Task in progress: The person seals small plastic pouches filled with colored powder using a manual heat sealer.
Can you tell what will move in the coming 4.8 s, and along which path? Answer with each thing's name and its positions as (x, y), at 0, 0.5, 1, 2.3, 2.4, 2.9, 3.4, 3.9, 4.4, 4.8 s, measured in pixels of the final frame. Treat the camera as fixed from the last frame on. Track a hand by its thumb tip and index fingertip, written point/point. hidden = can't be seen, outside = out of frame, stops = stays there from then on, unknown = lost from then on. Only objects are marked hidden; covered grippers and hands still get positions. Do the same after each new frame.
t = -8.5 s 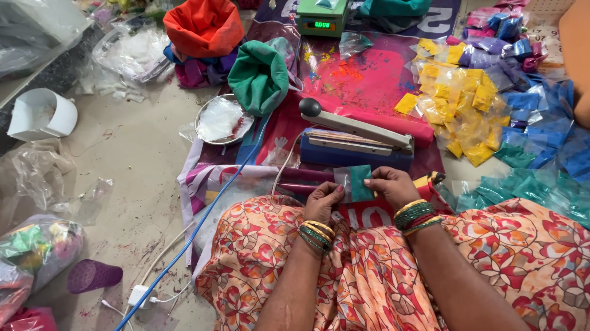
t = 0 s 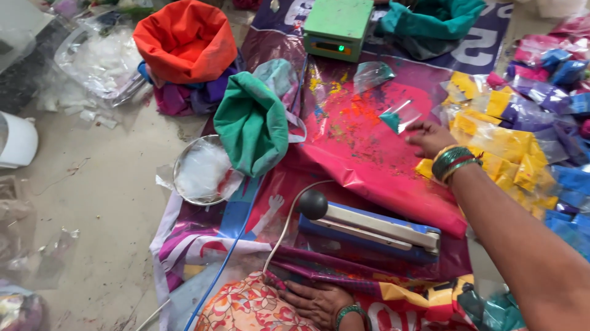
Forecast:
clear pouch of teal powder: (397, 118) (396, 118) (440, 263) (401, 313) (398, 315) (396, 317) (392, 305) (400, 302) (372, 276) (364, 260)
right hand: (409, 137)/(409, 129) (405, 119)/(406, 111) (465, 256)/(478, 234) (427, 311)/(425, 306) (426, 313)/(423, 308) (412, 308)/(411, 308) (418, 295)/(414, 290) (395, 309)/(390, 286) (372, 309)/(366, 280) (371, 273)/(366, 258)

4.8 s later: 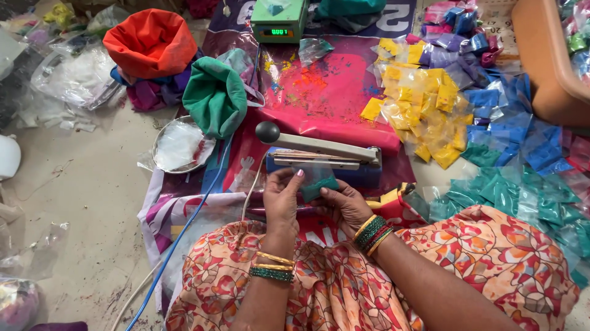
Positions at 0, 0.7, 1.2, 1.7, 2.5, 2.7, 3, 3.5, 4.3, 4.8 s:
clear pouch of teal powder: (318, 183) (319, 171) (321, 170) (324, 172) (323, 170) (320, 170) (322, 168) (304, 207) (317, 209) (326, 204)
left hand: (298, 172)/(293, 171) (296, 110)/(267, 94) (286, 114)/(263, 116) (289, 116)/(268, 126) (310, 169)/(308, 176) (316, 167)/(314, 171) (317, 167)/(314, 167) (298, 207)/(298, 203) (305, 209)/(307, 209) (313, 209)/(318, 208)
right hand: (325, 190)/(320, 182) (322, 174)/(320, 172) (323, 172)/(323, 170) (319, 198)/(320, 185) (322, 180)/(326, 176) (330, 170)/(328, 173) (332, 168)/(329, 167) (310, 200)/(310, 199) (329, 212)/(327, 210) (338, 200)/(337, 200)

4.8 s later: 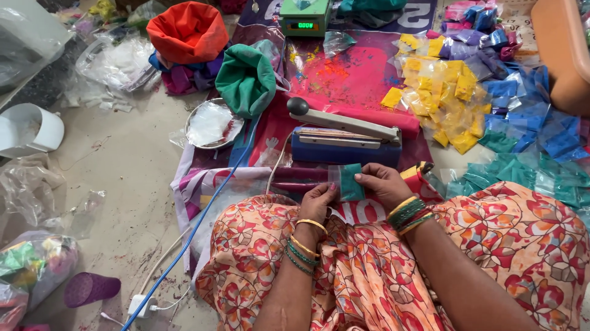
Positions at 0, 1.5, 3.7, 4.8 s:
left hand: (333, 186)/(338, 186) (378, 232)/(368, 235) (420, 329)/outside (384, 233)/(373, 237)
right hand: (359, 175)/(358, 176) (414, 154)/(416, 153) (371, 163)/(370, 162) (392, 95)/(392, 94)

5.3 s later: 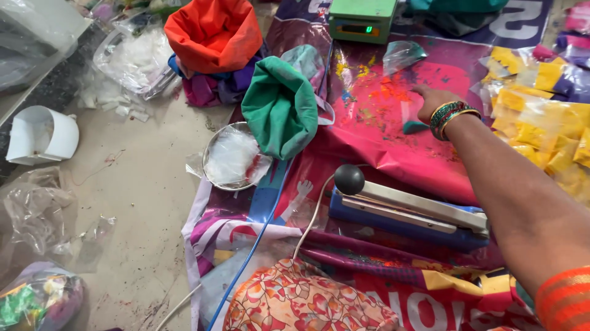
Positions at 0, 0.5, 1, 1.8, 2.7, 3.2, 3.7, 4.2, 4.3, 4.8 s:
clear pouch of teal powder: (414, 118) (434, 161) outside outside (393, 283) (381, 230) (397, 224) stops
blue heat sealer with gray lever: (408, 212) (408, 212) (408, 212) (408, 212) (408, 212) (402, 216) (392, 211) stops
right hand: (424, 110)/(416, 90) (443, 153)/(450, 143) (419, 326)/(416, 317) (401, 290)/(399, 290) (389, 280)/(384, 272) (382, 240)/(377, 234) (395, 230)/(392, 224) (392, 240)/(395, 231) (394, 248)/(401, 234) (390, 249)/(391, 234)

